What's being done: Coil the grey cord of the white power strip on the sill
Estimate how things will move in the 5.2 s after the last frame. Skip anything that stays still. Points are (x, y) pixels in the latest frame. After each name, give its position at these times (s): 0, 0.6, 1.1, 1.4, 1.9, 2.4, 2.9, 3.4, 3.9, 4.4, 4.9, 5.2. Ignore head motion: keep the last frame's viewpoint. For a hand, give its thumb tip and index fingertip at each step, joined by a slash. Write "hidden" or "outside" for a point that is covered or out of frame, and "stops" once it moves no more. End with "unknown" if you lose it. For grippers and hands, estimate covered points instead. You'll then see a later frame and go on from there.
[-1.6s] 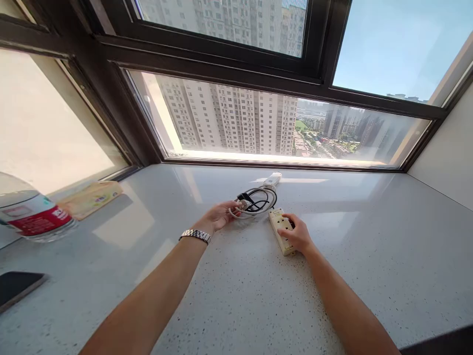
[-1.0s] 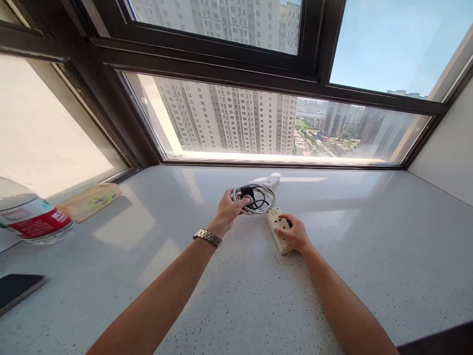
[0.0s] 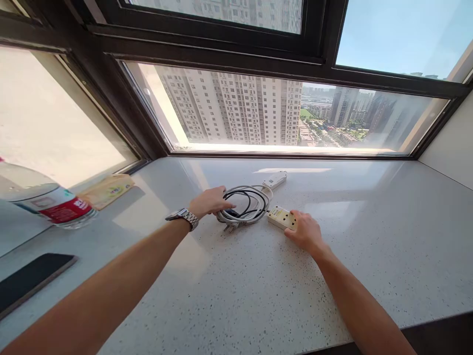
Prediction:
white power strip with grey cord: (275, 180) (280, 187) (207, 180) (178, 187) (169, 195) (168, 194) (118, 203) (112, 206) (116, 208) (118, 206) (111, 207) (105, 210)
yellowed power strip with black cord: (283, 219) (288, 249) (417, 220) (445, 231) (447, 243) (454, 242) outside outside outside outside outside outside
left hand: (235, 207)/(228, 198) (279, 196)/(274, 183) (218, 187)/(198, 183) (187, 188)/(173, 185) (311, 217)/(312, 203) (289, 216)/(283, 219) (244, 204)/(241, 211) (310, 235)/(314, 211) (299, 214)/(297, 217) (251, 213)/(249, 216) (234, 214)/(222, 204) (284, 237)/(277, 232)
right hand: (287, 229)/(289, 215) (291, 265)/(289, 238) (410, 218)/(421, 219) (436, 230)/(446, 231) (343, 211)/(344, 214) (359, 226)/(364, 236) (427, 234)/(427, 238) (356, 218)/(350, 221) (359, 222)/(348, 227) (388, 232)/(387, 240) (396, 235)/(408, 255) (356, 249)/(379, 262)

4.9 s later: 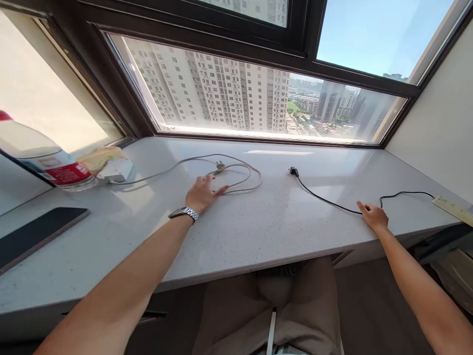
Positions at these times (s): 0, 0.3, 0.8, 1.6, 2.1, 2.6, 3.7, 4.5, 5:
yellowed power strip with black cord: (453, 209) (449, 213) (405, 207) (401, 208) (392, 205) (391, 206) (328, 215) (292, 209) (290, 197)
left hand: (226, 187)/(214, 180) (270, 203)/(264, 202) (263, 193)/(261, 192) (225, 170)/(227, 183) (294, 201)/(288, 209) (291, 197)/(285, 205) (301, 203)/(285, 205) (259, 172)/(258, 192) (263, 181)/(256, 200)
right hand: (358, 202)/(366, 216) (327, 210)/(343, 219) (313, 219)/(327, 217) (293, 198)/(305, 203) (296, 187)/(295, 198) (297, 186)/(286, 200) (297, 183)/(288, 189) (299, 220)/(304, 204) (307, 187)/(308, 185)

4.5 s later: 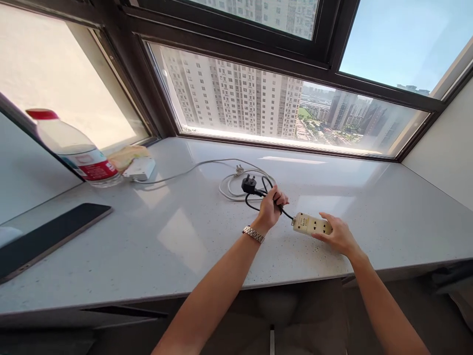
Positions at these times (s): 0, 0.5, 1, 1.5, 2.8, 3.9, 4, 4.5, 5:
white power strip with grey cord: (140, 169) (140, 169) (140, 169) (140, 169) (146, 167) (213, 173) (215, 171) (211, 173) (220, 174)
yellowed power strip with black cord: (313, 226) (311, 212) (311, 210) (310, 212) (401, 221) stops
left hand: (277, 181)/(274, 200) (280, 190)/(271, 209) (291, 205)/(280, 222) (297, 198)/(298, 215) (256, 184)/(252, 185) (172, 170)/(190, 200) (249, 186)/(245, 206) (272, 180)/(271, 196) (158, 144)/(156, 186)
right hand: (314, 234)/(318, 216) (323, 199)/(323, 196) (328, 189)/(303, 187) (324, 190)/(303, 198) (363, 205)/(363, 204) (314, 197)/(326, 203) (306, 193)/(317, 198) (271, 211)/(273, 207) (282, 209)/(297, 210)

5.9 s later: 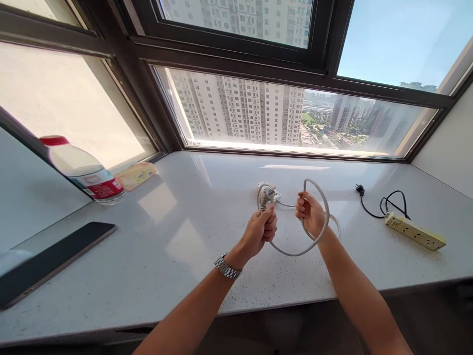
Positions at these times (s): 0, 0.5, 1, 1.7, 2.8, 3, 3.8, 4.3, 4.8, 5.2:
white power strip with grey cord: (266, 193) (267, 192) (272, 194) (274, 194) (275, 196) (276, 195) (278, 193) (292, 192) (318, 211) (319, 211)
left hand: (276, 205)/(267, 224) (252, 214)/(264, 230) (269, 207)/(254, 221) (292, 273)/(273, 274) (297, 228)/(288, 236) (294, 223)/(284, 237) (226, 176)/(219, 201) (183, 172)/(168, 206) (262, 220)/(248, 235) (274, 252)/(260, 263)
right hand: (304, 191)/(301, 195) (300, 197)/(302, 207) (301, 202)/(307, 211) (315, 192)/(315, 197) (295, 208)/(288, 213) (289, 215)/(281, 212) (270, 255)/(261, 251) (297, 246)/(317, 241) (266, 231)/(268, 205) (267, 237)/(261, 214)

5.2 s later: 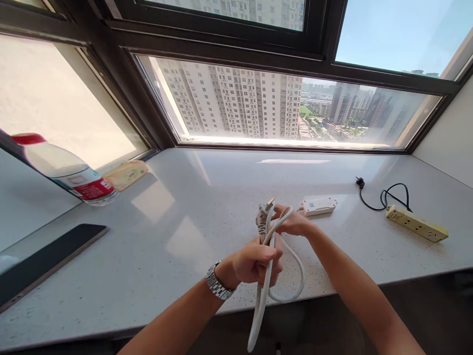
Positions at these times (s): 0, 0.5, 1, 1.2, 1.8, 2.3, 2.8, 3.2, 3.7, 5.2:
white power strip with grey cord: (318, 206) (324, 208) (345, 216) (373, 245) (344, 258) (328, 284) (271, 313) (266, 302) (250, 277) (266, 228)
left hand: (271, 251)/(258, 261) (236, 187)/(215, 208) (184, 221)/(168, 247) (244, 252)/(214, 262) (292, 222)/(282, 224) (286, 207)/(280, 227) (296, 224)/(272, 246) (292, 203)/(269, 222) (280, 183)/(263, 195) (252, 148)/(247, 178)
right hand: (266, 234)/(259, 210) (320, 244)/(305, 252) (287, 246)/(301, 246) (291, 203)/(299, 210) (296, 192)/(272, 202) (286, 217)/(286, 198) unknown

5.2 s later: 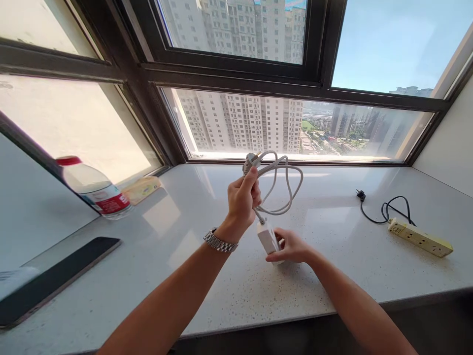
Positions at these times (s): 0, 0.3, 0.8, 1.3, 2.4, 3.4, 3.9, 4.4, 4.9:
white power strip with grey cord: (269, 242) (290, 225) (310, 223) (306, 225) (312, 227) (302, 231) (341, 210) (339, 209) (354, 204)
left hand: (258, 166)/(252, 193) (236, 167)/(236, 196) (263, 195)/(263, 221) (264, 197)/(266, 219) (260, 201)/(269, 199) (283, 213)/(272, 201) (294, 215)/(290, 215) (290, 223)/(289, 226) (290, 226)/(289, 228)
right hand: (265, 262)/(268, 244) (294, 233)/(296, 215) (335, 202)/(315, 194) (320, 207)/(307, 196) (320, 204)/(315, 204) (305, 210)/(310, 194) (352, 196)/(358, 196) (341, 208)/(341, 209) (345, 211)/(347, 211)

